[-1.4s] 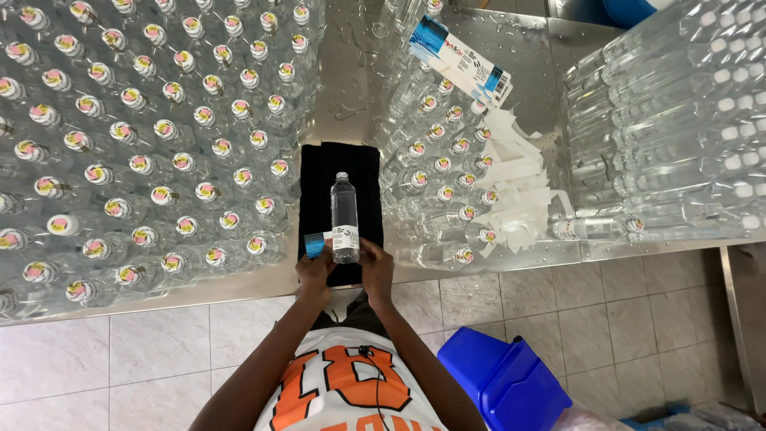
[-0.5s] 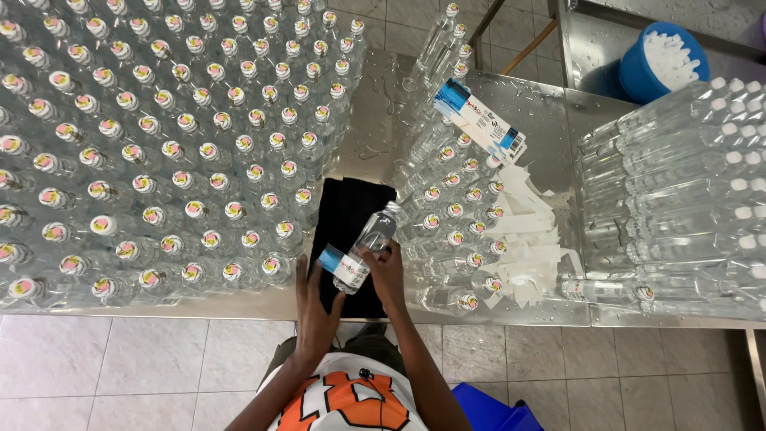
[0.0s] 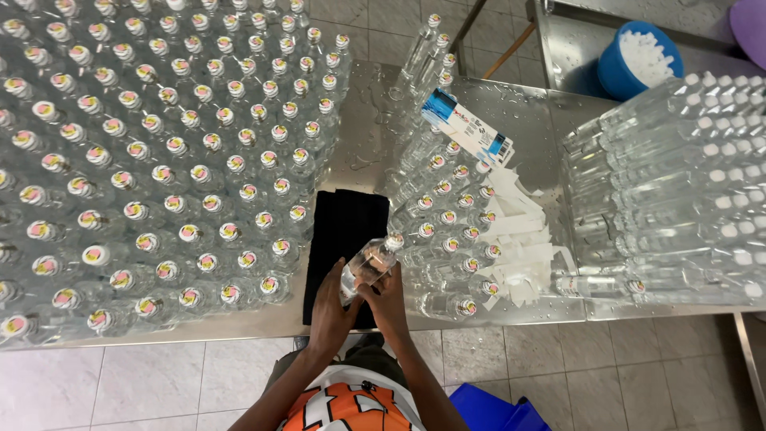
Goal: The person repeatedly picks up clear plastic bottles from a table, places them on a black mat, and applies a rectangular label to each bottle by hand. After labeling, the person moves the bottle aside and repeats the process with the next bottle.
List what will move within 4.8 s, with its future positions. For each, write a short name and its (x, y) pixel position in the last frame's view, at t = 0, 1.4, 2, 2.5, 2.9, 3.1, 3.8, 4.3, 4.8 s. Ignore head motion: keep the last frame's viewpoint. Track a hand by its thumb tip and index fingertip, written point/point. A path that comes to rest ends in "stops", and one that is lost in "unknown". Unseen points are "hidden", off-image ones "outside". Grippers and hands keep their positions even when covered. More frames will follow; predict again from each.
clear plastic bottle: (371, 265) (354, 102) stops
clear plastic bottle: (412, 241) (412, 241) (412, 241) (407, 243) (399, 246) (383, 247) (362, 251) (357, 269) (366, 276)
blue and white label: hidden hidden hidden hidden (494, 137) (568, 177) (542, 288) (430, 305) (409, 287)
left hand: (360, 294)/(342, 262) (331, 306)/(320, 325) (375, 274)/(372, 265) (415, 250)/(399, 221) (412, 252)/(398, 226) (392, 250)/(367, 234) (374, 253)/(351, 233) (376, 246)/(346, 246) (382, 248)/(388, 242)
right hand: (359, 283)/(373, 259) (349, 112)/(374, 92) (449, 125)/(460, 110) (468, 126)/(464, 117) (502, 133)/(499, 125) (576, 175)/(575, 164) (546, 289)/(543, 280) (441, 297)/(444, 277) (422, 282)/(421, 265)

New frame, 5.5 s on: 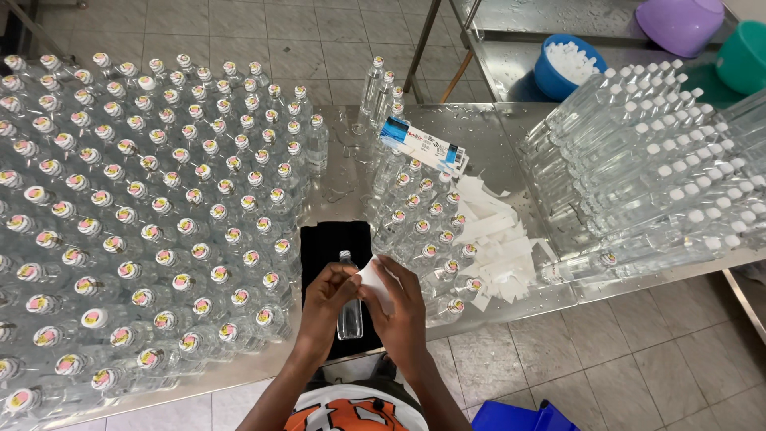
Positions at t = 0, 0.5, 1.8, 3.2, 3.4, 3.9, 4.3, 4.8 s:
blue and white label: (377, 289) (381, 292) (489, 267) (547, 299) (540, 302) (574, 283) (597, 289) (497, 279)
left hand: (359, 278)/(361, 275) (367, 279)/(372, 273) (480, 263)/(472, 238) (545, 279)/(547, 277) (538, 274)/(537, 274) (465, 203)/(466, 202) (506, 206)/(485, 191) (490, 298)/(478, 273)
right hand: (367, 287)/(375, 263) (376, 283)/(378, 265) (502, 275)/(490, 249) (556, 288)/(555, 281) (549, 288)/(549, 282) (611, 311)/(604, 305) (620, 304)/(613, 297) (512, 284)/(504, 271)

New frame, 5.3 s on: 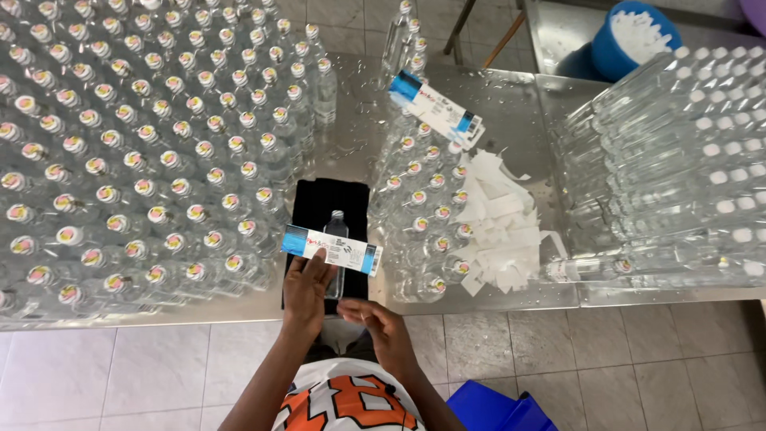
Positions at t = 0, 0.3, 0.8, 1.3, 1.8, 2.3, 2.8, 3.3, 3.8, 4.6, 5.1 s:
clear plastic bottle: (335, 254) (335, 254) (335, 254) (335, 254) (335, 254) (333, 250) (329, 248) (330, 241) (336, 231) (334, 136) (322, 109)
blue and white label: (333, 249) (333, 261) (331, 277) (332, 278) (332, 278) (329, 278) (323, 269) (320, 264) (325, 261) hidden hidden
left hand: (320, 253)/(311, 265) (323, 264)/(318, 260) (312, 279)/(312, 285) (318, 281)/(315, 292) (318, 280)/(314, 288) (318, 279)/(316, 288) (313, 275)/(311, 285) (319, 269)/(301, 265) (339, 271)/(311, 239) (297, 301)/(304, 307) (298, 267)/(312, 279)
right hand: (364, 307)/(347, 297) (354, 287)/(352, 279) (351, 278)/(354, 276) (351, 276)/(353, 276) (350, 275)/(354, 276) (350, 283)/(352, 280) (339, 284)/(336, 269) (321, 237)/(345, 233) (326, 239)/(341, 225) (325, 147)/(346, 125) (323, 143)/(346, 123)

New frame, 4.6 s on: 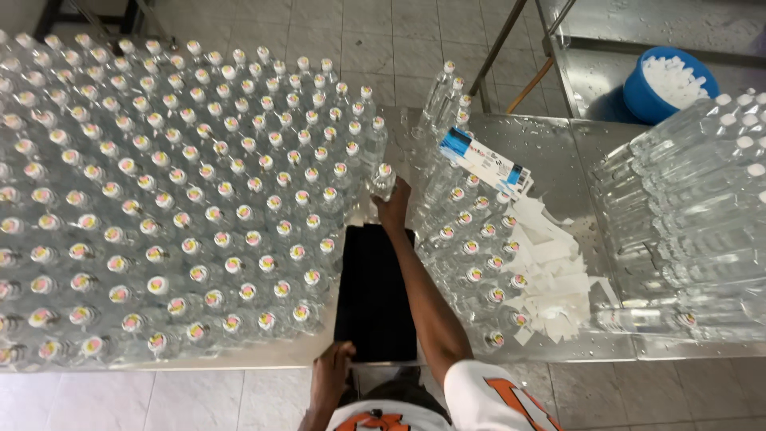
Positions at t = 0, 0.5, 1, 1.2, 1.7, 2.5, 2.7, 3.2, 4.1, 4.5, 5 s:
clear plastic bottle: (383, 186) (372, 161) stops
clear plastic bottle: (432, 243) (432, 243) (432, 243) (432, 243) (422, 251) (378, 301) (382, 297) stops
blue and white label: hidden hidden hidden hidden (478, 158) (494, 221) (450, 273) (410, 301) (389, 309) (360, 299) (391, 314)
left hand: (345, 345)/(352, 351) (351, 314)/(363, 325) (395, 277)/(398, 242) (408, 249)/(405, 222) (433, 255)/(416, 232) (392, 291)/(365, 289) (397, 283)/(371, 270) (384, 282)/(387, 280) (372, 311)/(377, 304) (343, 281)/(350, 280) (375, 299)/(373, 281)
right hand: (371, 194)/(392, 173) (370, 191)/(392, 171) (402, 304)/(389, 284) (449, 253)/(444, 241) (468, 170)/(469, 158) (506, 228)/(503, 222) (463, 272)/(463, 258) (425, 304)/(426, 287) (416, 307)/(420, 302) (408, 353)/(407, 351) (414, 312)/(411, 308)

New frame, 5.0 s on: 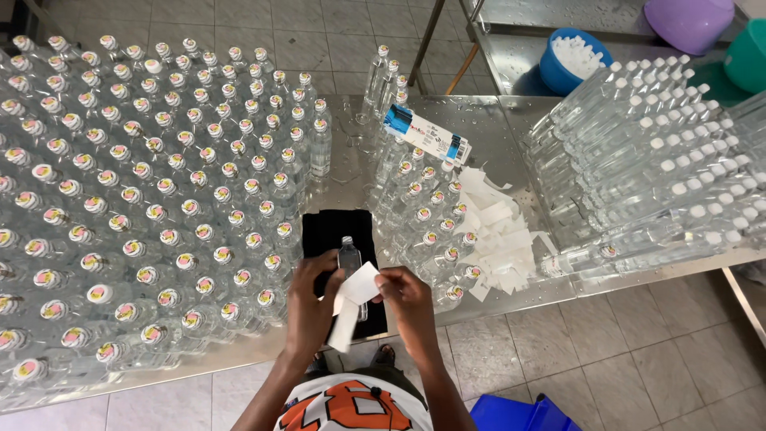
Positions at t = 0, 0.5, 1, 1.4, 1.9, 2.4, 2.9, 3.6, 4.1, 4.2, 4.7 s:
blue and white label: (358, 287) (377, 291) (433, 294) (508, 280) (606, 315) (565, 259) (410, 237) (350, 302) stops
white backing paper strip: hidden hidden hidden (492, 261) (489, 190) (529, 195) hidden hidden hidden hidden hidden
left hand: (340, 276)/(335, 260) (385, 305)/(383, 276) (437, 290)/(433, 274) (479, 245)/(485, 250) (480, 164)/(486, 159) (536, 258)/(539, 243) (393, 257)/(382, 258) (333, 303)/(332, 307) stops
right hand: (379, 282)/(376, 280) (394, 293)/(390, 285) (440, 290)/(437, 285) (526, 292)/(525, 283) (628, 331)/(625, 327) (585, 268)/(580, 265) (431, 266)/(411, 263) (375, 297)/(376, 299) (372, 301)/(373, 303) stops

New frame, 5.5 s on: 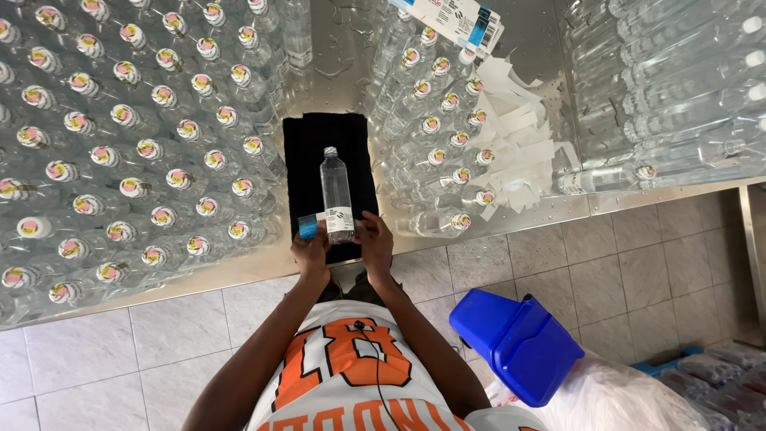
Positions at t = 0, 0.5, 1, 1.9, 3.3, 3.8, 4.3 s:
clear plastic bottle: (336, 196) (330, 193) (331, 194) (364, 187) (298, 56) (302, 63) (302, 63)
blue and white label: (330, 221) (325, 214) (324, 215) (340, 203) hidden hidden hidden
left hand: (321, 225)/(319, 225) (322, 224)/(319, 226) (319, 222)/(316, 227) (359, 227)/(325, 198) unknown
right hand: (361, 222)/(362, 212) (357, 227)/(354, 213) (357, 209)/(353, 202) (352, 196)/(364, 175) (286, 63)/(305, 19) (366, 138)/(369, 106) (468, 110)/(476, 75)

